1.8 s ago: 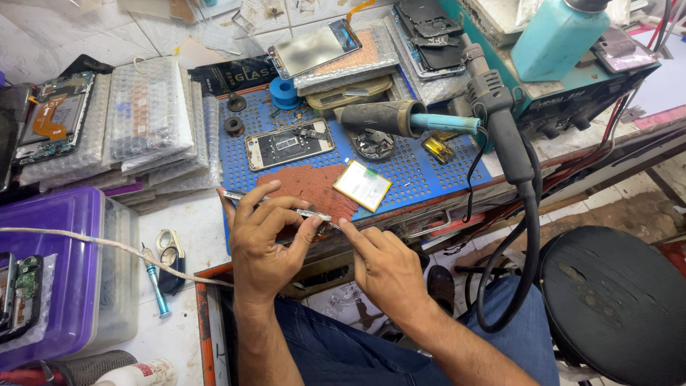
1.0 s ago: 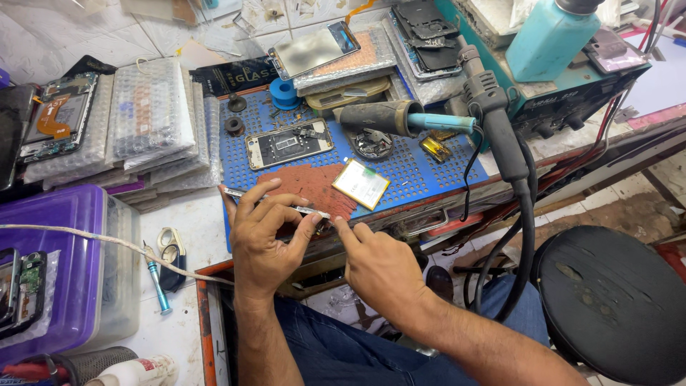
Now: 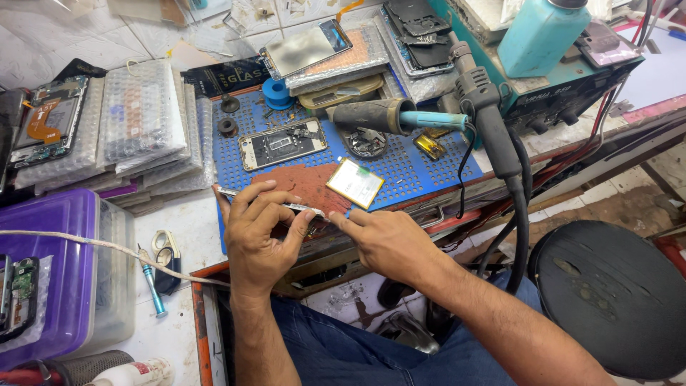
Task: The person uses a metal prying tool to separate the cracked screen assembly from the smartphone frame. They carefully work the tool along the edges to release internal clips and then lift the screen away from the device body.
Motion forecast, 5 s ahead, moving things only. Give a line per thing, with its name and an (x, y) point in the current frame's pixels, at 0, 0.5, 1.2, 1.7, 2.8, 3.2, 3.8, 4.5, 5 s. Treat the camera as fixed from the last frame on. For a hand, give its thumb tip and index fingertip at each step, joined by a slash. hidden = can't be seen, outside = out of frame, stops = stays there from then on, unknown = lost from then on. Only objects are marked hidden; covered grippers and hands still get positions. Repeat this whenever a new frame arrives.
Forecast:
gold-edged smartphone frame: (273, 202) (273, 202) (278, 172) (273, 181) (258, 196) stops
silver-backed phone screen assembly: (273, 204) (273, 205) (277, 195) (278, 202) (270, 229) (282, 239) (289, 245) stops
flat metal prying tool: (326, 219) (325, 221) (315, 208) (299, 211) (300, 251) (317, 270) (325, 281) (328, 283) (333, 284)
left hand: (311, 214)/(294, 224) (309, 211)/(293, 224) (241, 181)/(259, 193) (254, 188)/(249, 195) (208, 189)/(287, 172) (222, 198)/(295, 175) stops
right hand: (361, 244)/(334, 212) (361, 242)/(330, 215) (308, 218)/(303, 185) (306, 203)/(301, 192) (303, 231)/(287, 221) (326, 246)/(303, 239) (326, 258)/(308, 249) (331, 261)/(313, 253) (340, 260)/(317, 254)

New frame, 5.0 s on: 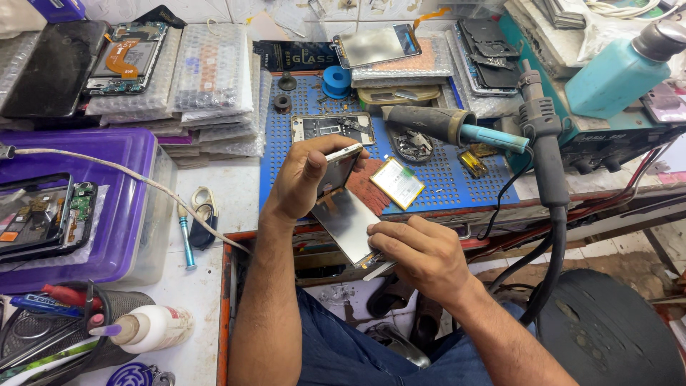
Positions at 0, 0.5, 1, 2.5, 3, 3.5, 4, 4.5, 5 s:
gold-edged smartphone frame: (336, 169) (333, 169) (332, 169) (332, 173) (329, 172) (324, 171) (322, 171) stops
flat metal prying tool: (381, 269) (380, 275) (383, 280) (384, 288) stops
left hand: (313, 161)/(361, 156) (310, 159)/(359, 154) (309, 161)/(359, 154) (327, 190)/(357, 158) (319, 192)/(354, 154) (301, 184)/(346, 151) (299, 182)/(345, 149) (300, 187)/(343, 149) (296, 190)/(339, 148)
right hand: (389, 248)/(373, 237) (389, 254)/(374, 244) (389, 259)/(376, 246) (384, 266)/(377, 253) stops

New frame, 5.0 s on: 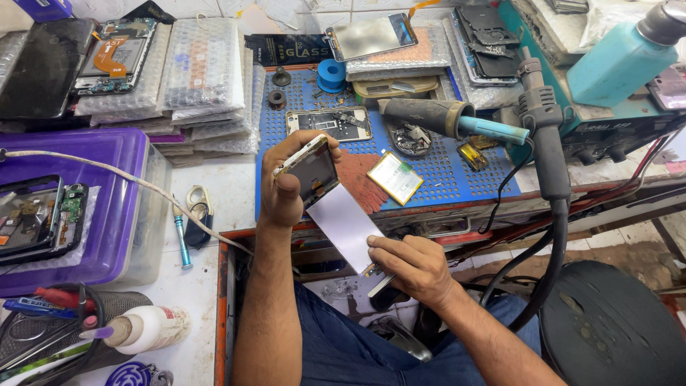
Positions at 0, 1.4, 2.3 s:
gold-edged smartphone frame: (309, 170) (273, 163) (278, 179)
silver-backed phone screen assembly: (345, 227) (403, 257) (431, 286)
flat metal prying tool: (384, 283) (455, 321) (477, 358)
left hand: (284, 188)/(330, 144) (172, 151)/(258, 121) (180, 176)/(248, 146)
right hand: (379, 262)/(374, 249) (436, 288)/(438, 275) (461, 321)/(462, 314)

